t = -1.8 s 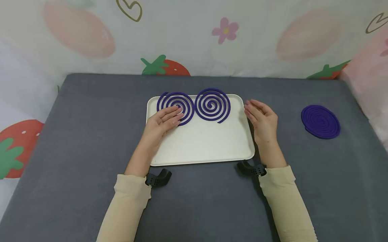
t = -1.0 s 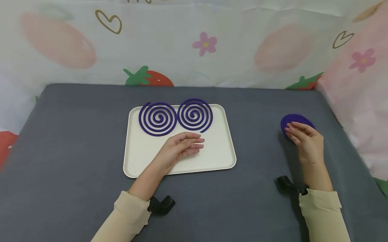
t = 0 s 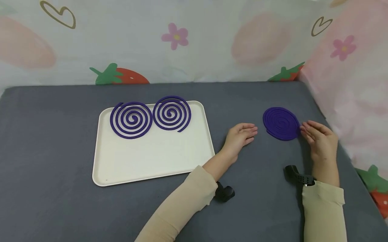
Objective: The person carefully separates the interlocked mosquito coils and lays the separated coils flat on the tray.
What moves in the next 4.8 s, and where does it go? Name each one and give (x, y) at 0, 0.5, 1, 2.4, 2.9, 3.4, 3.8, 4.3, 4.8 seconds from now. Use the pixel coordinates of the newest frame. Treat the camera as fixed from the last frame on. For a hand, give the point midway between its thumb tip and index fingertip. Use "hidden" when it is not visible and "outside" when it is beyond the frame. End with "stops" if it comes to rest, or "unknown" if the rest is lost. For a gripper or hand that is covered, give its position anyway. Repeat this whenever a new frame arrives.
interlocked purple mosquito coil pair: (281, 124) (281, 124) (279, 125) (277, 126) (256, 127) (232, 129) (209, 130) (182, 132) (165, 133)
left hand: (247, 128) (249, 124) (250, 124) (252, 125) (241, 127) (217, 128) (195, 129) (170, 132) (155, 135)

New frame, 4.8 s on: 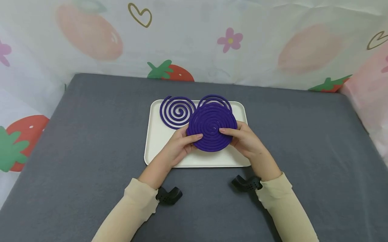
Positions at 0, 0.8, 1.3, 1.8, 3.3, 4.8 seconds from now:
interlocked purple mosquito coil pair: (212, 127) (198, 139) (200, 140) (199, 138) (195, 138) (196, 137)
left hand: (199, 129) (191, 139) (193, 141) (192, 139) (189, 135) (192, 140)
right hand: (215, 127) (202, 137) (204, 137) (204, 136) (200, 138) (203, 135)

